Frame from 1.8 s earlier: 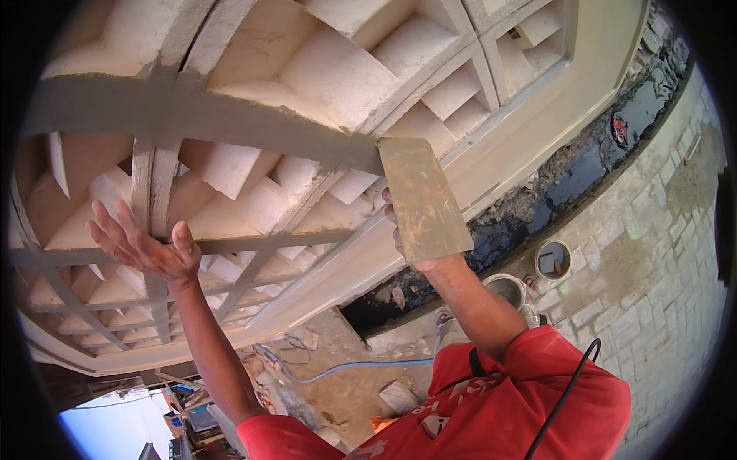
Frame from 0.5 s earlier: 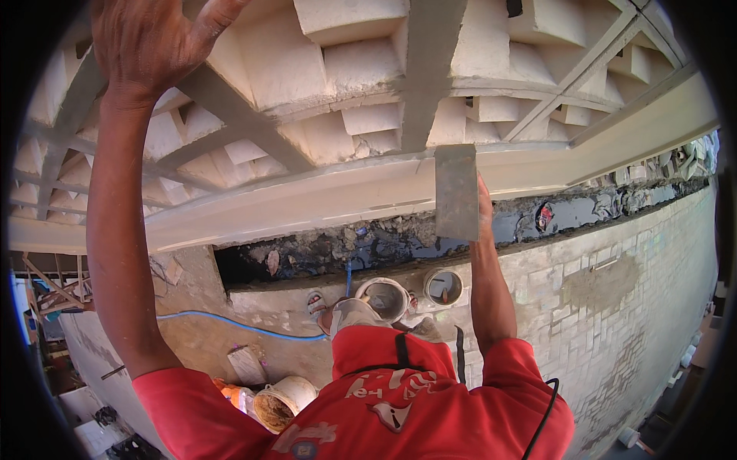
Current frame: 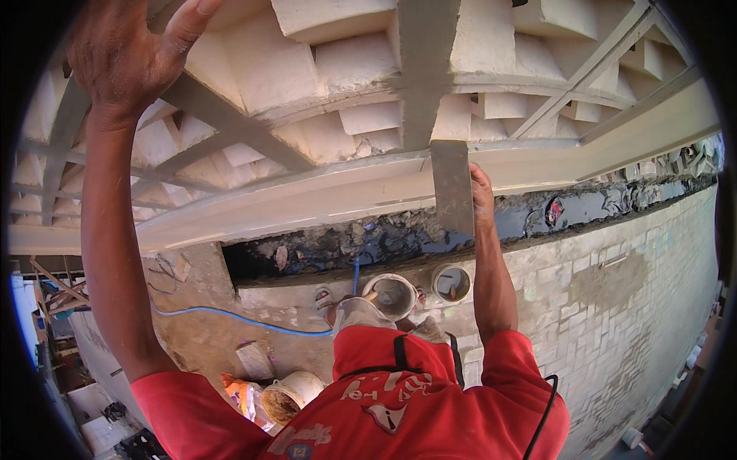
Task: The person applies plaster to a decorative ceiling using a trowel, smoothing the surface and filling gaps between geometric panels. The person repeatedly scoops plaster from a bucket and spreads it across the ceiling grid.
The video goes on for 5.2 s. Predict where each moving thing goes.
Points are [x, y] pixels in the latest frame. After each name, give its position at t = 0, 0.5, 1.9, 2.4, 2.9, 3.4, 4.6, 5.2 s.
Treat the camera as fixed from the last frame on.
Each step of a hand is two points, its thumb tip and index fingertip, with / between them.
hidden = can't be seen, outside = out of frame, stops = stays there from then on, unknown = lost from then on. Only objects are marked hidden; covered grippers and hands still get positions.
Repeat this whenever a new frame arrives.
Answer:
rectangular steel plastering trowel: [453, 187] [453, 185] [432, 219] [410, 174] [340, 198] [340, 169] [462, 146] [439, 83]
right hand: [459, 176]/[455, 163] [460, 171]/[451, 159] [445, 222]/[442, 192] [421, 180]/[434, 160] [359, 188]/[381, 166] [350, 173]/[371, 158] [459, 168]/[490, 106] [440, 103]/[450, 37]

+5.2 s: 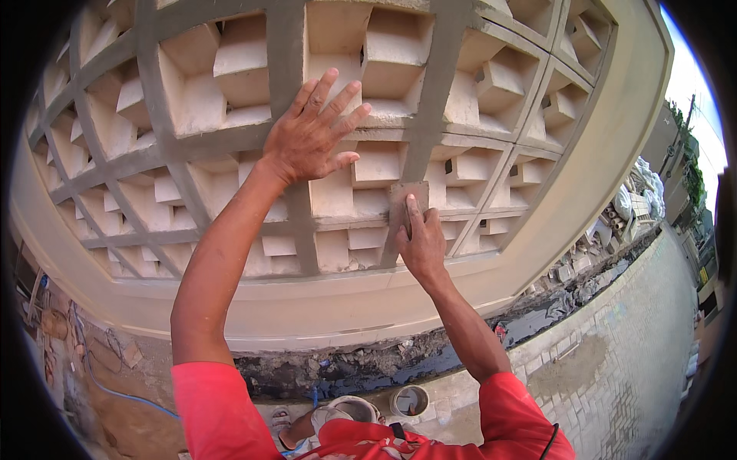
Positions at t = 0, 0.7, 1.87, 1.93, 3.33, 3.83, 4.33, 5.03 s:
rectangular steel plastering trowel: [408, 216] [396, 261] [382, 254] [378, 260] [424, 375] [427, 428] [410, 420] [419, 407]
left hand: [358, 157]/[370, 107] [361, 155]/[371, 106] [348, 152]/[360, 104] [348, 153]/[359, 105] [345, 281]/[323, 232] outside outside [377, 452]/[373, 452]
right hand: [407, 228]/[415, 192] [399, 272]/[403, 242] [375, 266]/[393, 240] [371, 271]/[388, 243] [436, 373]/[423, 368] [436, 426]/[431, 425] [415, 417]/[415, 413] [424, 403]/[422, 400]

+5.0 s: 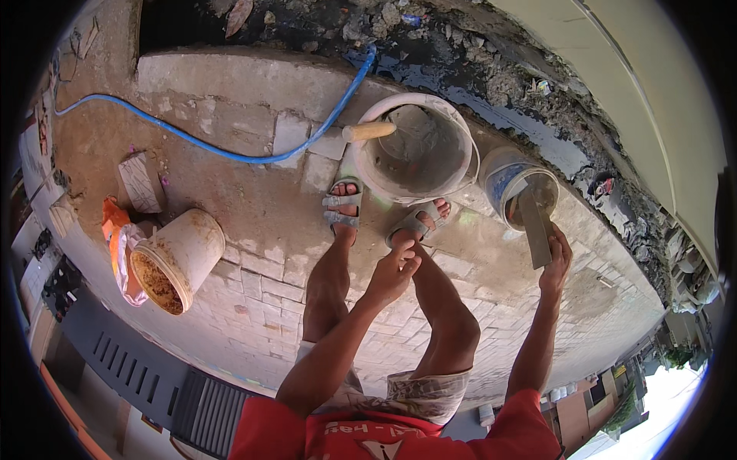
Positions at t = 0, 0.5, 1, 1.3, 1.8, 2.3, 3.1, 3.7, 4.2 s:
rectangular steel plastering trowel: [536, 228] [433, 150] [423, 153] [432, 157] [450, 178] [590, 378] hidden hidden hidden
left hand: [418, 259]/[409, 243] [427, 273]/[416, 247] [428, 272]/[418, 248] [430, 270]/[420, 245] [425, 282]/[424, 265] [254, 290]/[262, 242] unknown
right hand: [552, 234]/[548, 220] [440, 139]/[435, 130] [435, 141]/[429, 136] [437, 142]/[431, 141] [470, 156]/[452, 159] [600, 406]/[606, 357] unknown

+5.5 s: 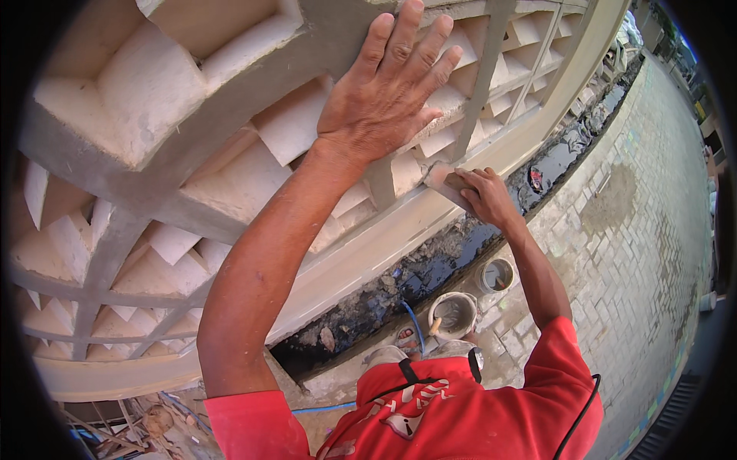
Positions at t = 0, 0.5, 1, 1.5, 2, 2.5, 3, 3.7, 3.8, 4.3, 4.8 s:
rectangular steel plastering trowel: [453, 187] [446, 194] [463, 208] [433, 197] [396, 227] [415, 198] [433, 199] [455, 192] [452, 191] [443, 194] [462, 196]
right hand: [468, 193]/[460, 171] [462, 199]/[451, 179] [474, 208]/[471, 192] [446, 196]/[449, 187] [409, 219]/[416, 204] [423, 195]/[429, 182] [441, 197]/[444, 184] [466, 201]/[462, 180] [462, 201]/[457, 181] [450, 198]/[448, 179] [466, 199]/[467, 178]

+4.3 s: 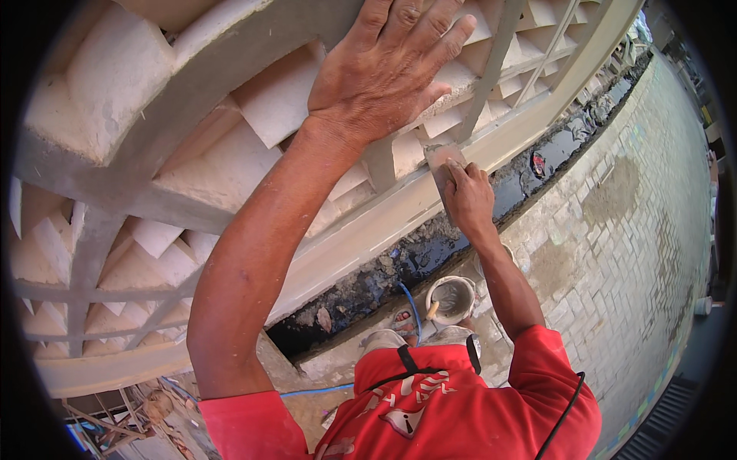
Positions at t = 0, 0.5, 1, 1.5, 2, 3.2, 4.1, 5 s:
rectangular steel plastering trowel: [446, 177] [465, 180] [460, 181] [448, 183] [394, 207] [449, 183] [408, 189] [408, 192]
right hand: [453, 182]/[451, 161] [470, 183]/[472, 161] [468, 184]/[472, 160] [459, 182]/[460, 168] [405, 207]/[413, 191] [461, 176]/[454, 163] [420, 188]/[424, 174] [422, 192]/[429, 179]

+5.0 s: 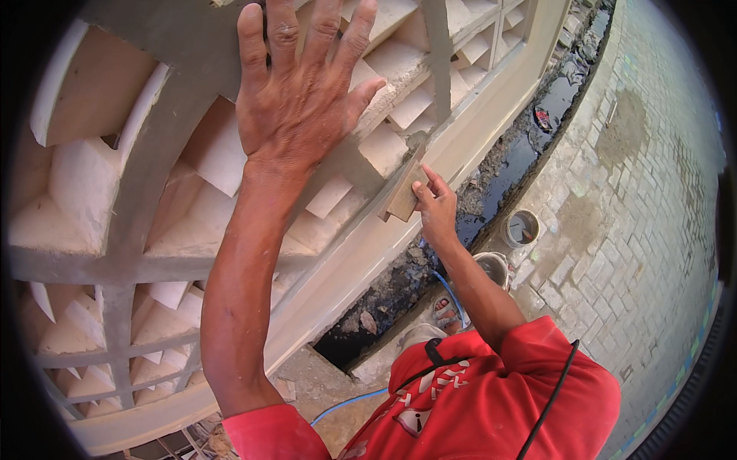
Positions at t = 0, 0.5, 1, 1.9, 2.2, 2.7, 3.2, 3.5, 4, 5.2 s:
rectangular steel plastering trowel: [404, 186] [426, 167] [408, 199] [415, 160] [409, 197] [390, 194] [453, 174] [458, 163] [455, 161] [445, 158]
left hand: [370, 86]/[357, 30] [377, 85]/[364, 21] [372, 88]/[359, 30] [374, 77]/[345, 22] [359, 75]/[327, 28] [387, 70]/[343, 11] [378, 71]/[345, 13] [375, 72]/[347, 10] [385, 66]/[347, 14] [385, 71]/[382, 2]
right hand: [418, 184]/[423, 167] [439, 164]/[439, 149] [419, 193]/[420, 177] [427, 159]/[428, 145] [422, 186]/[422, 171] [403, 192]/[404, 176] [465, 169]/[460, 151] [470, 155]/[462, 140] [472, 182]/[466, 145] [446, 156]/[458, 133]

